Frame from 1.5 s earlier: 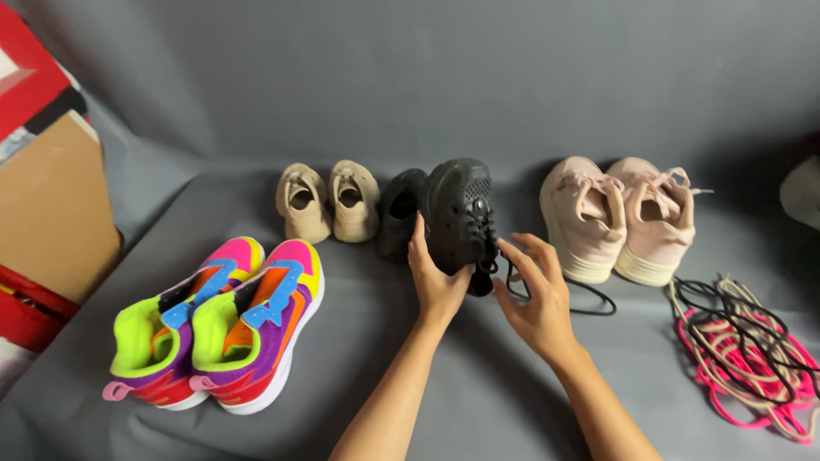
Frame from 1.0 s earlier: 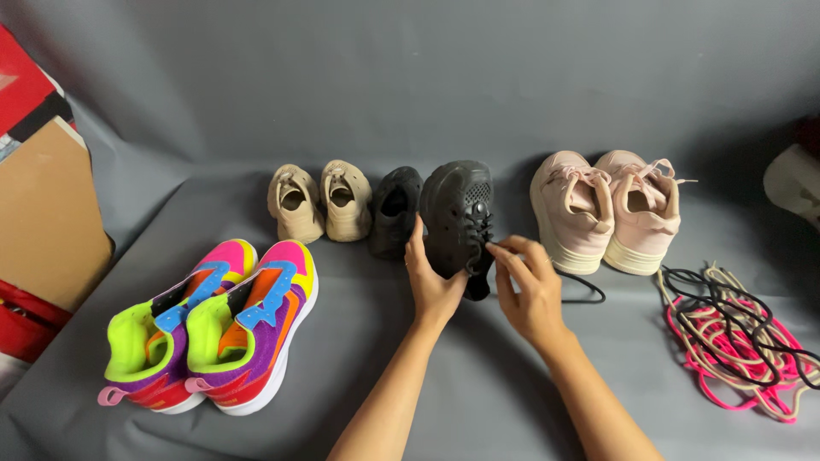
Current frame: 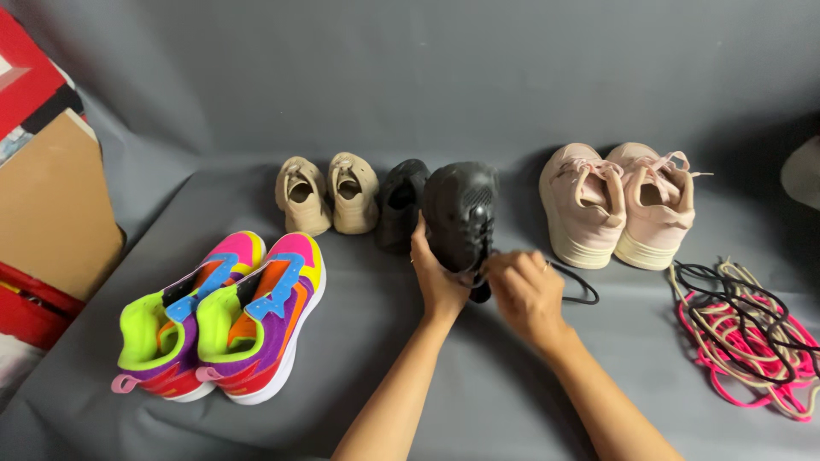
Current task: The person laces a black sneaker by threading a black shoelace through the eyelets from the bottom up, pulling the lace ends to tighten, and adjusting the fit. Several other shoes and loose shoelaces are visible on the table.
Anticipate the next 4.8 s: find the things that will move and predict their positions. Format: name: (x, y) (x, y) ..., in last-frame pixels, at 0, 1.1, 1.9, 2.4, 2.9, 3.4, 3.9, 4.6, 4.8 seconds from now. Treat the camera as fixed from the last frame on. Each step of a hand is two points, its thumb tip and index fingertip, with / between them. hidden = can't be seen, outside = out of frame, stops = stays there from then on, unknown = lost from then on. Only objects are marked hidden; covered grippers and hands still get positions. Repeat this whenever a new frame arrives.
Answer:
black shoelace: (487, 265) (453, 286) (462, 290) (471, 301) (471, 301) (481, 306) (488, 293) (491, 297) (492, 300)
left hand: (476, 249)/(421, 209) (467, 240)/(413, 208) (461, 240)/(419, 208) (473, 244)/(429, 207) (486, 251)/(432, 206) (495, 252)/(434, 209) (481, 251)/(426, 206) (499, 246)/(493, 234) (500, 249)/(492, 247)
right hand: (487, 275)/(484, 269) (452, 376)/(437, 363) (460, 308)/(462, 309) (475, 293)/(468, 283) (491, 271)/(483, 249) (488, 292)/(491, 296) (499, 267)/(515, 248) (507, 256)/(511, 245) (503, 257)/(510, 248)

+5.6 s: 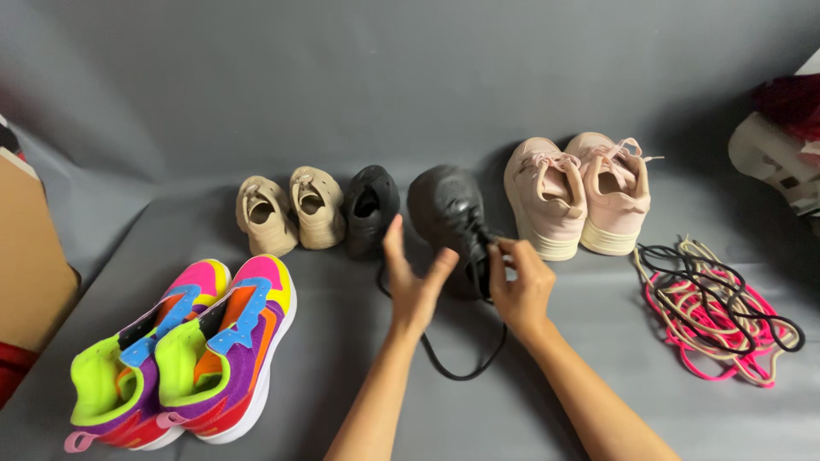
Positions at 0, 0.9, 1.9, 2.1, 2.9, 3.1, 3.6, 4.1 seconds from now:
black sneaker: (452, 225) (433, 227) (431, 225) (430, 227) (428, 238) (430, 235) (441, 231) (452, 229)
black shoelace: (479, 301) (460, 306) (462, 306) (463, 309) (476, 313) (477, 312) (479, 309) (484, 306)
left hand: (448, 251)/(396, 216) (436, 249)/(401, 209) (453, 260)/(446, 248) (453, 261)/(451, 255) (463, 280)/(452, 278) (459, 270)/(456, 266) (482, 275)/(461, 285) (479, 274)/(453, 284)
right hand: (495, 244)/(499, 241) (474, 251)/(475, 241) (463, 263)/(467, 251) (474, 251)/(477, 247) (476, 265)/(482, 257) (485, 252)/(491, 249) (489, 261)/(495, 248) (497, 249)/(505, 245)

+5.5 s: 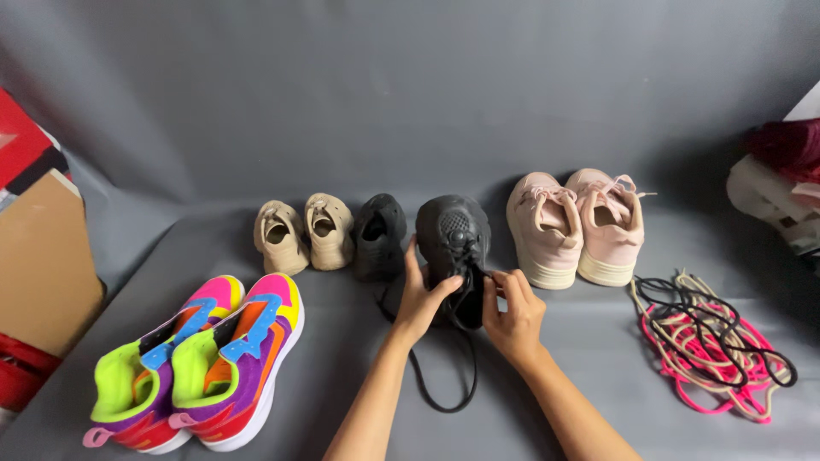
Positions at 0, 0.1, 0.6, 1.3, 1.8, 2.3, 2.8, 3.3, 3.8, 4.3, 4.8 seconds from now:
black sneaker: (454, 251) (445, 252) (443, 248) (447, 246) (439, 245) (430, 241) (414, 236) (448, 247) (421, 238) (450, 252) (465, 245)
black shoelace: (459, 323) (456, 324) (462, 317) (468, 312) (463, 313) (456, 307) (449, 300) (476, 312) (450, 325) (466, 325) (456, 331)
left hand: (457, 277)/(415, 231) (448, 277)/(408, 231) (451, 278)/(402, 230) (462, 287)/(406, 244) (458, 288)/(391, 240) (454, 284)/(382, 233) (438, 271)/(373, 236) (467, 287)/(407, 232) (437, 265)/(382, 230) (467, 296)/(406, 226) (467, 281)/(433, 255)
right hand: (489, 275)/(491, 274) (493, 269)/(495, 269) (488, 273)/(489, 255) (477, 283)/(483, 281) (476, 290)/(476, 278) (468, 283)/(463, 272) (476, 305)/(458, 275) (486, 296)/(474, 283) (475, 344)/(445, 306) (476, 291)/(475, 277) (480, 278)/(483, 269)

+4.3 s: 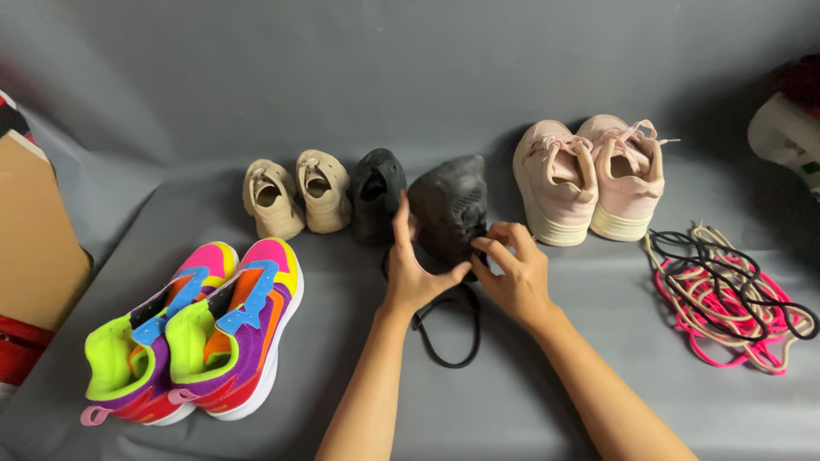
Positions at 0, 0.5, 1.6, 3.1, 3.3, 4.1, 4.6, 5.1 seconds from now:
black sneaker: (448, 215) (465, 207) (503, 211) (471, 209) (453, 201) (479, 210) (466, 199) (482, 204)
black shoelace: (466, 292) (456, 299) (466, 267) (457, 259) (440, 258) (467, 261) (444, 268) (462, 284)
left hand: (468, 262)/(399, 188) (467, 246)/(430, 220) (465, 237)/(469, 222) (451, 236)/(454, 219) (410, 220)/(408, 206) (450, 234)/(454, 220) (434, 223)/(431, 211) (447, 226)/(446, 213)
right hand: (477, 256)/(476, 241) (481, 242)/(484, 233) (491, 241)/(501, 229) (465, 245)/(473, 236) (457, 290)/(463, 285) (469, 242)/(476, 237) (469, 263)/(462, 254) (468, 257)/(471, 256)

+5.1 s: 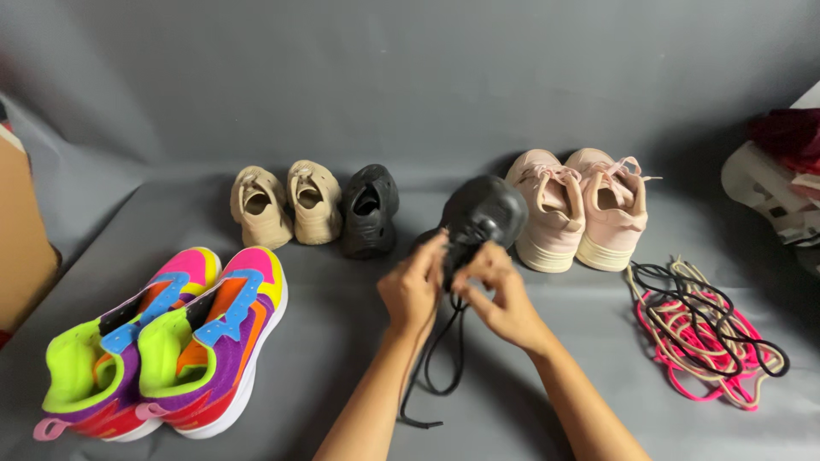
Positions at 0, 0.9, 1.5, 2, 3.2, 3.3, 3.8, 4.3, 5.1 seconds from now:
black sneaker: (478, 228) (447, 215) (467, 225) (475, 231) (458, 241) (455, 235) (429, 218) (439, 226) (436, 222)
black shoelace: (454, 307) (449, 289) (457, 294) (460, 300) (450, 315) (450, 311) (444, 261) (451, 284) (442, 273)
left hand: (442, 248)/(442, 234) (431, 247)/(424, 242) (445, 260)/(434, 235) (451, 266)/(444, 243) (425, 275)/(437, 247) (425, 274)/(435, 247) (401, 261)/(402, 233) (406, 268)/(415, 239) (411, 270)/(415, 238)
right hand: (461, 281)/(464, 279) (494, 256)/(506, 237) (470, 264)/(477, 237) (478, 260)/(484, 255) (460, 289)/(474, 276) (460, 285)/(468, 275) (533, 246)/(521, 255) (485, 264)/(483, 263) (460, 265)/(464, 249)

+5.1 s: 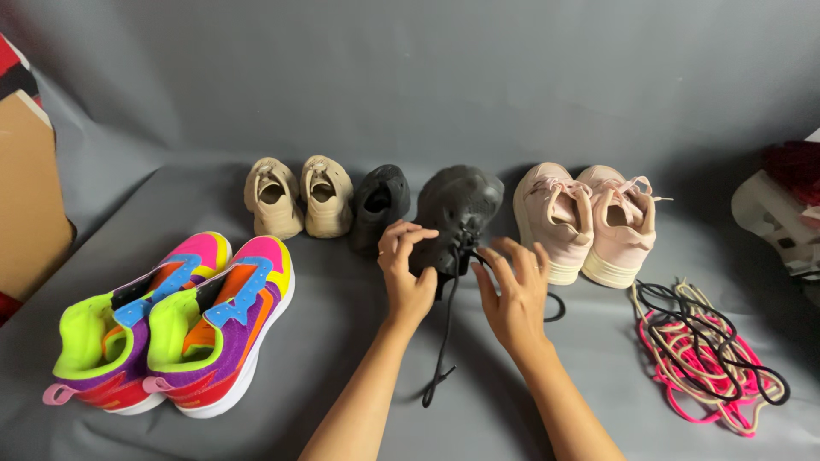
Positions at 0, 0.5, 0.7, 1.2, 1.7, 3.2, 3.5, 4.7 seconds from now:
black sneaker: (455, 222) (440, 213) (448, 217) (416, 212) (473, 232) (458, 216) (466, 220) (479, 227)
black shoelace: (459, 271) (463, 258) (452, 269) (448, 273) (480, 305) (473, 294) (478, 304) (480, 296)
left hand: (426, 267)/(433, 235) (417, 264)/(420, 232) (421, 267)/(426, 235) (406, 248)/(395, 224) (445, 276)/(441, 220) (436, 267)/(429, 218) (441, 267)/(435, 221) (449, 264)/(462, 222)
right hand: (477, 266)/(482, 250) (535, 248)/(540, 243) (487, 265)/(489, 247) (516, 264)/(512, 257) (482, 265)/(506, 243) (463, 257)/(464, 230) (481, 246)/(482, 231) (478, 272)/(490, 270)

